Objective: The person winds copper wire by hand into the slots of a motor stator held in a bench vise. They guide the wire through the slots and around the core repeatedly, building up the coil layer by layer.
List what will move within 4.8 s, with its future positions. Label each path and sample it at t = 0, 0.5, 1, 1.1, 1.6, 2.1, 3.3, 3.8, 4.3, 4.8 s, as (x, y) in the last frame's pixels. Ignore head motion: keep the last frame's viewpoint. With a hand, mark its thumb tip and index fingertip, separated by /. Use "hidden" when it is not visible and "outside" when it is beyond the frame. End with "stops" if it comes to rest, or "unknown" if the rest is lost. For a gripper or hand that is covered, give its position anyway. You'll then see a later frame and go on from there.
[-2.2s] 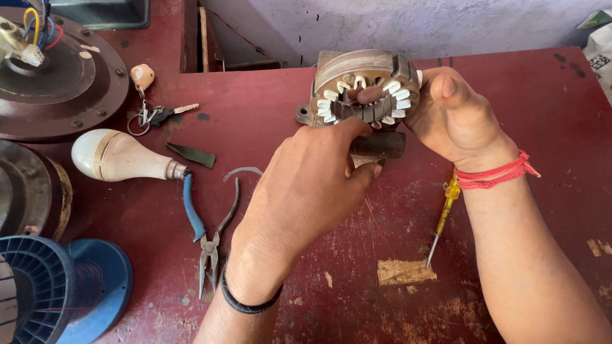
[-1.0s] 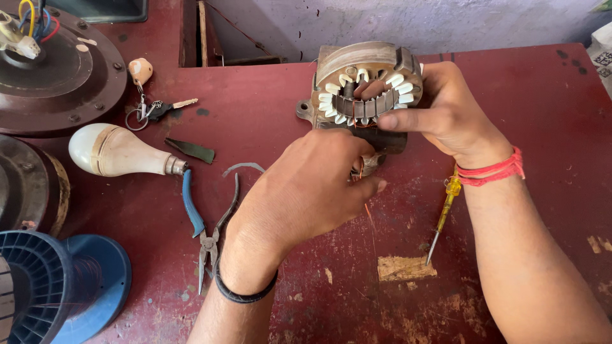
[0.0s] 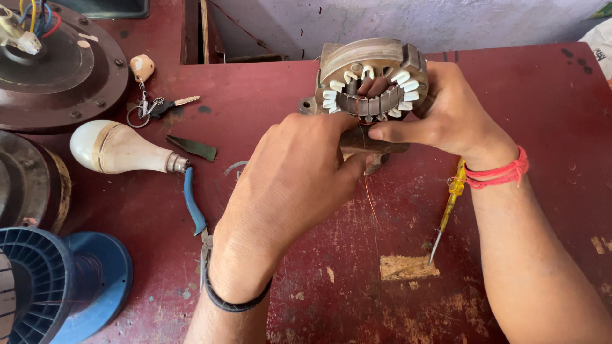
thin copper wire: (367, 191) (368, 195) (373, 190) (368, 197) (363, 211) (374, 201) (365, 210) (365, 211) (361, 196) (363, 200)
left hand: (366, 155)/(353, 141) (363, 169)/(352, 145) (368, 166)/(357, 130) (371, 168)/(367, 114) (364, 181)/(356, 143) (366, 184)/(354, 148) (361, 183)/(362, 135) (359, 187)/(364, 137) (364, 217)/(361, 123) (371, 165)/(340, 177)
right hand: (375, 137)/(368, 96) (369, 124)/(375, 73) (380, 128)/(374, 95) (381, 129)/(374, 96) (378, 130)/(368, 93) (380, 132)/(368, 96) (383, 133)/(368, 96) (379, 129)/(369, 96) (379, 136)/(367, 97) (367, 135)/(365, 97)

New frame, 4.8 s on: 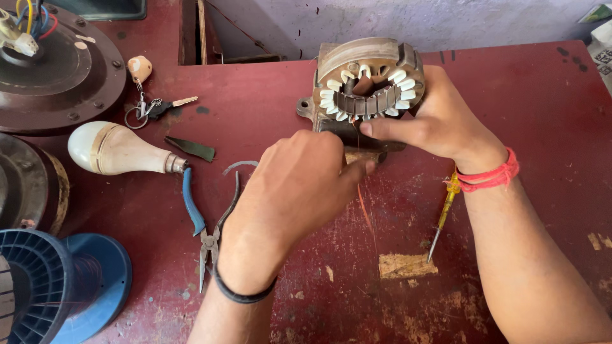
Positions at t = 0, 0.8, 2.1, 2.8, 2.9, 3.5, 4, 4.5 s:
thin copper wire: (361, 199) (369, 183) (371, 187) (367, 235) (360, 191) (359, 192) (362, 221) (371, 218)
left hand: (369, 164)/(338, 176) (364, 237)/(354, 234) (359, 244)/(364, 239) (380, 211)/(392, 199) (351, 137)/(365, 134) (356, 126)/(361, 107) (370, 116)/(371, 91) (373, 123)/(368, 87)
right hand: (365, 134)/(363, 97) (366, 127)/(366, 100) (368, 129)/(365, 102) (369, 128)/(362, 96) (373, 138)/(361, 93) (401, 189)/(380, 161) (382, 229)/(356, 199) (382, 229)/(365, 211)

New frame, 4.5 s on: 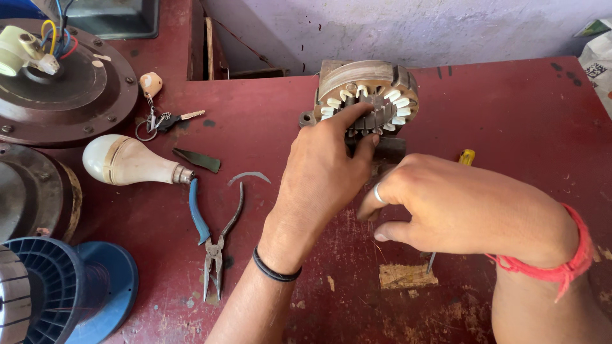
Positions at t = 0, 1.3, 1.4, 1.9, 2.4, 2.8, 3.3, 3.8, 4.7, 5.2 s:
thin copper wire: (371, 227) (331, 242) (326, 227) (391, 162) (374, 169) (355, 224) (353, 199) (367, 152) (367, 212) (370, 213)
left hand: (372, 137)/(367, 103) (375, 137)/(371, 102) (375, 146)/(369, 103) (316, 136)/(324, 134) (381, 136)/(369, 182) (364, 188)/(352, 180) (341, 202)/(340, 182) (353, 140)/(346, 175) (358, 123)/(356, 159) (373, 136)/(355, 167)
right hand: (382, 238)/(365, 221) (386, 301)/(346, 288) (391, 270)/(363, 259) (408, 204)/(399, 181) (410, 197)/(389, 178) (425, 158)/(420, 149) (371, 195)/(363, 179) (396, 163)/(388, 146) (410, 153)/(379, 90) (397, 146)/(379, 106)

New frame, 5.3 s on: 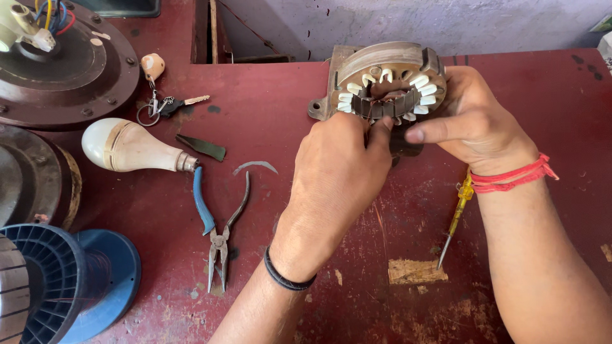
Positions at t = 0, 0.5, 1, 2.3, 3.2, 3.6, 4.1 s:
thin copper wire: (379, 212) (370, 217) (369, 203) (374, 207) (362, 206) (365, 209) (364, 212)
left hand: (388, 116)/(369, 147) (394, 113)/(373, 165) (392, 122)/(372, 155) (381, 128)/(361, 156) (374, 143)/(352, 163) (374, 145)/(353, 165) (373, 149)/(354, 168)
right hand: (416, 138)/(395, 90) (405, 141)/(399, 99) (403, 134)/(394, 96) (398, 138)/(392, 96) (389, 133)/(382, 98) (382, 141)/(380, 99) (387, 140)/(381, 100)

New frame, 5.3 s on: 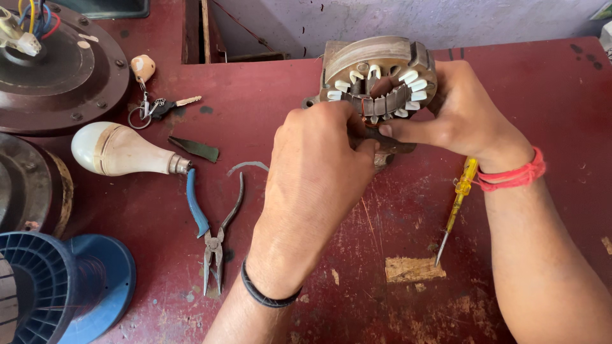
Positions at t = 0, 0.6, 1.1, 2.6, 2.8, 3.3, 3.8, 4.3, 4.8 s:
thin copper wire: (364, 205) (369, 193) (371, 202) (364, 204) (365, 203) (361, 205) (357, 202) (362, 202) (361, 192)
left hand: (365, 138)/(360, 130) (371, 130)/(346, 145) (363, 123)/(346, 141) (367, 124)/(362, 78) (371, 128)/(364, 84) (363, 125)/(362, 84) (358, 128)/(359, 89) (361, 125)/(361, 84) (365, 129)/(363, 91)
right hand: (384, 134)/(377, 96) (386, 129)/(378, 99) (389, 133)/(374, 95) (394, 128)/(384, 99) (395, 128)/(389, 100) (395, 122)/(381, 97) (384, 128)/(375, 95) (390, 133)/(379, 99) (385, 261)/(348, 236)

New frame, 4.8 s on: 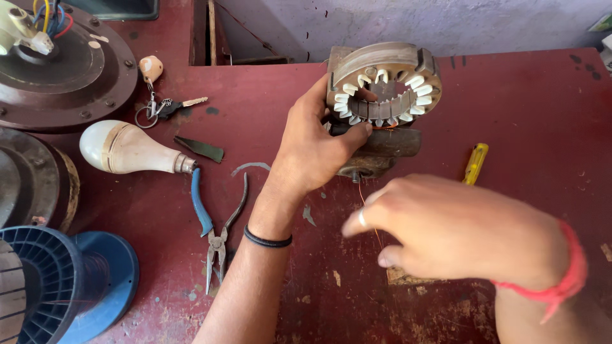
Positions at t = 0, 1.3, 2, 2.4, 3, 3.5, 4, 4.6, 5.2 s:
thin copper wire: (361, 193) (387, 128) (358, 140) (359, 139) (363, 138) (364, 145) (364, 144) (362, 146) (382, 183)
left hand: (366, 131)/(364, 94) (354, 139)/(306, 110) (365, 149)/(350, 153) (369, 146)/(355, 148) (367, 150)/(357, 153) (355, 168)/(350, 165) (357, 158)/(353, 158) (348, 174)/(339, 175) (375, 327)/(396, 317)
right hand: (385, 262)/(348, 237) (538, 61)/(543, 56) (394, 126)/(387, 96) (388, 133)/(383, 90) (386, 133)/(384, 94) (383, 130)/(394, 74) (383, 132)/(385, 78) (379, 131)/(379, 88) (380, 128)/(376, 81)

